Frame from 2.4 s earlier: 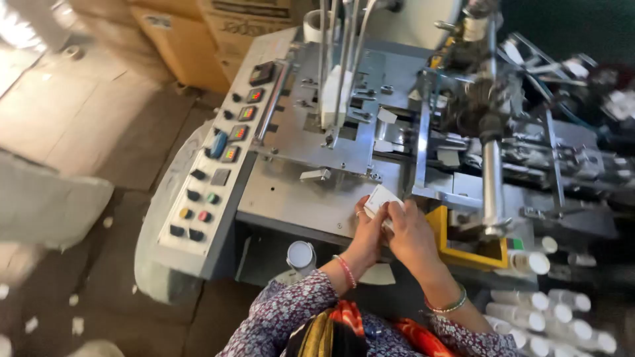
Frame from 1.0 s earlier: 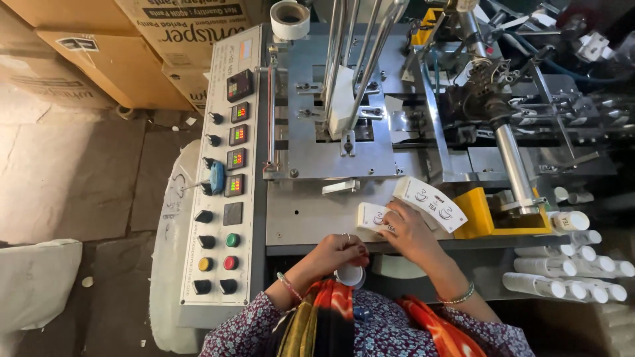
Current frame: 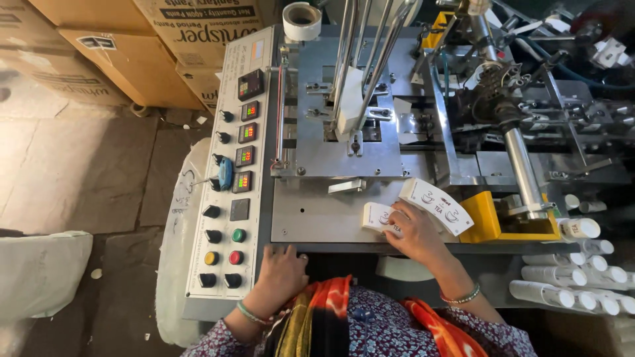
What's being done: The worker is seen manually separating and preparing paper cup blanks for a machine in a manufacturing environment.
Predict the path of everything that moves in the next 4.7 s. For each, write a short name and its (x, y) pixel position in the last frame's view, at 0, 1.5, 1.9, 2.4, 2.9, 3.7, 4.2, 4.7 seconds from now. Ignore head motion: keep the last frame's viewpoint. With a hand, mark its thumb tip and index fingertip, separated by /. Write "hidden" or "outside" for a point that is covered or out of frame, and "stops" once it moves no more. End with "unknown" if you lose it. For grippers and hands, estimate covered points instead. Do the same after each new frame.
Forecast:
bundle of paper cup blanks: hidden (365, 270) (366, 238) (333, 231) (319, 231) (319, 231) (328, 236) (334, 228)
bundle of paper cup blanks: hidden hidden hidden (391, 212) (371, 270) (347, 264) (329, 230) hidden
left hand: (303, 269)/(303, 260) (354, 276)/(354, 271) (356, 240)/(348, 236) (329, 224)/(331, 216) (371, 280)/(371, 277) (349, 272)/(346, 260) (325, 249)/(319, 218) (336, 232)/(326, 220)
right hand: (387, 232)/(393, 221) (383, 276)/(371, 266) (383, 236)/(376, 221) (394, 234)/(394, 215) (388, 278)/(385, 269) (345, 247)/(358, 253) (340, 230)/(338, 214) (387, 237)/(387, 224)

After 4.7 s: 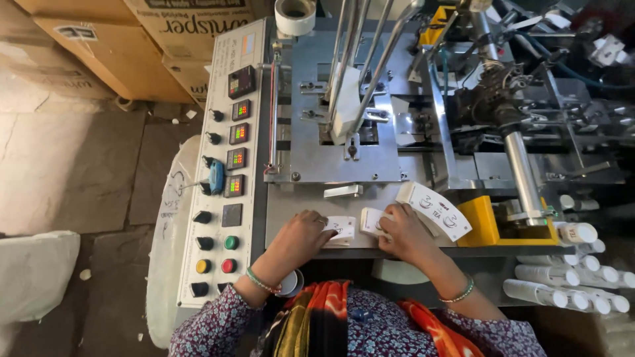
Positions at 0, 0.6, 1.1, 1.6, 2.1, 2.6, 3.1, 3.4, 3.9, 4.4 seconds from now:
bundle of paper cup blanks: (332, 231) (317, 232) (317, 232) (317, 232) (325, 228) (316, 230) (314, 238) stops
bundle of paper cup blanks: (382, 220) (373, 269) (360, 268) (342, 233) (328, 225) hidden hidden hidden hidden hidden
bundle of paper cup blanks: hidden hidden hidden hidden hidden (389, 219) (373, 265) (368, 279) (353, 253) (324, 220)
left hand: (334, 234)/(324, 222) (368, 279)/(366, 272) (365, 285)/(359, 267) (339, 246)/(338, 240) (322, 244)/(314, 215) (343, 238)/(343, 237) (370, 278)/(363, 268) (376, 300)/(356, 285) (359, 265)/(353, 253) (328, 229)/(331, 234)
right hand: (385, 237)/(385, 224) (384, 282)/(377, 269) (372, 291)/(362, 262) (347, 242)/(359, 233) (362, 226)/(362, 219) (391, 244)/(395, 225) (386, 278)/(377, 259) (388, 288)/(384, 277) (349, 246)/(367, 244) (340, 225)/(335, 209)

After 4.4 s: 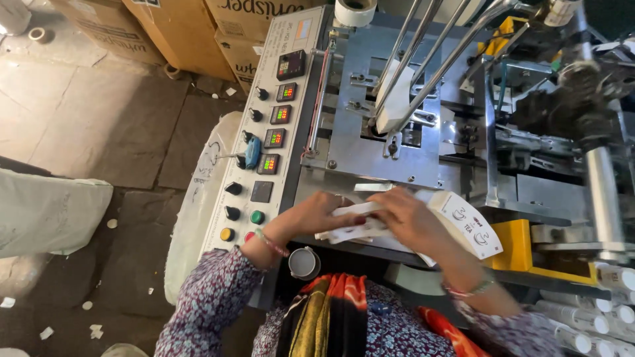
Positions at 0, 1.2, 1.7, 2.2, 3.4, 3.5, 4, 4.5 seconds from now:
stack of printed paper cup blanks: hidden (399, 275) (385, 278) (365, 251) hidden hidden hidden hidden
bundle of paper cup blanks: (347, 235) (347, 235) (347, 235) (347, 235) (395, 232) (399, 225) (395, 234) (417, 162)
left hand: (360, 221)/(359, 227) (375, 281)/(375, 274) (380, 288)/(371, 272) (363, 259)/(366, 249) (364, 232)/(379, 211) (368, 237)/(381, 213) (369, 227)/(381, 211) (448, 205)/(474, 152)
right hand: (371, 221)/(368, 203) (404, 284)/(407, 265) (402, 275)/(387, 261) (361, 241)/(369, 238) (401, 249)/(400, 216) (402, 244)/(407, 213) (386, 261)/(402, 217) (415, 215)/(418, 189)

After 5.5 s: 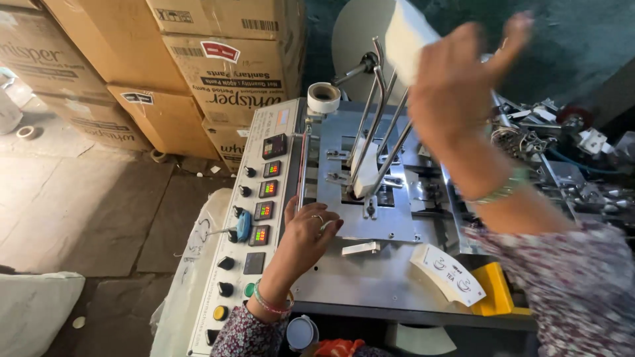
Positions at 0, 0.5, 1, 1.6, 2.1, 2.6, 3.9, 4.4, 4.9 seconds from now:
bundle of paper cup blanks: (412, 45) (381, 165) (381, 165) (381, 165) (381, 165) (381, 165) hidden hidden hidden
bundle of paper cup blanks: hidden hidden hidden (403, 337) (389, 351) (387, 341) (409, 311) (387, 322) (385, 311)
left hand: (336, 225)/(337, 222) (348, 215)/(346, 218) (372, 224)/(365, 224) (391, 341)/(394, 339) outside (378, 348)/(378, 340) unknown
right hand: (428, 75)/(435, 65) (414, 255)/(416, 243) (446, 292)/(452, 278) (415, 353)/(416, 336) outside/(404, 353) (403, 354)/(396, 337) outside (433, 295)/(443, 290) (435, 295)/(444, 290)

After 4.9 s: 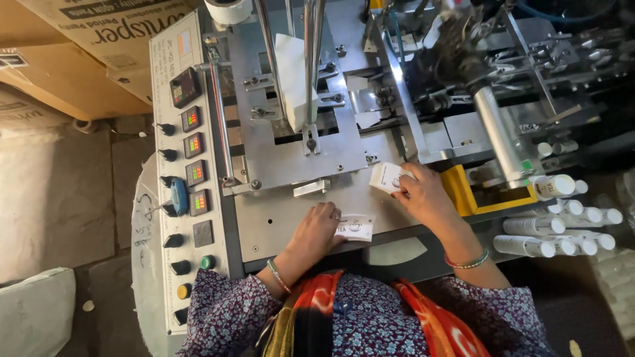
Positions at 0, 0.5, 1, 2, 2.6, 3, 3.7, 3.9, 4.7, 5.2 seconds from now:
stack of printed paper cup blanks: (393, 180) (404, 192) stops
bundle of paper cup blanks: hidden (408, 184) (371, 249) (360, 264) (345, 223) hidden hidden hidden hidden hidden
bundle of paper cup blanks: hidden hidden hidden hidden hidden (397, 178) (363, 265) (361, 273) (344, 238) (348, 224)
left hand: (343, 238)/(338, 220) (360, 229)/(358, 228) (374, 255)/(376, 252) (351, 273)/(349, 263) (341, 239)/(333, 215) (340, 233)/(332, 214) (361, 273)/(360, 263) (366, 296)/(361, 284) (348, 249)/(345, 239) (345, 240)/(332, 214)
right hand: (396, 196)/(404, 188) (407, 202)/(421, 197) (388, 264)/(391, 252) (379, 268)/(365, 255) (363, 218)/(359, 206) (400, 194)/(403, 182) (384, 272)/(376, 257) (385, 281)/(380, 275) (348, 236)/(360, 232) (368, 210)/(368, 197)

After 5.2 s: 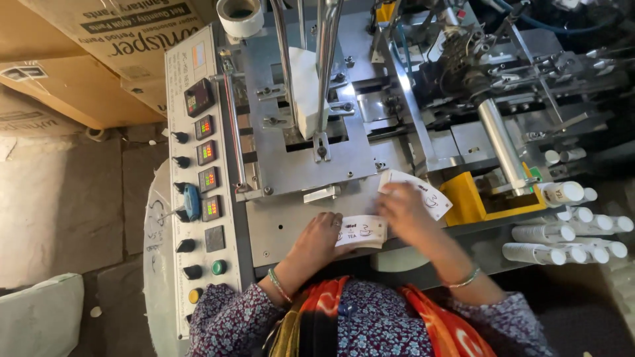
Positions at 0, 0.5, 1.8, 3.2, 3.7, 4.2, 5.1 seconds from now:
bundle of paper cup blanks: (355, 232) (356, 233) (348, 237) (350, 229) (351, 231) (345, 193) hidden
bundle of paper cup blanks: hidden (399, 198) (355, 277) hidden hidden hidden hidden
left hand: (354, 246)/(341, 219) (347, 232)/(350, 226) (357, 285)/(357, 273) (342, 240)/(343, 217) (327, 235)/(335, 218) (357, 203)/(347, 160) (301, 207)/(303, 206)
right hand: (377, 215)/(376, 203) (403, 219)/(407, 208) (355, 260)/(371, 263) (365, 244)/(356, 207) (370, 247)/(360, 214) (356, 217)/(346, 211) outside

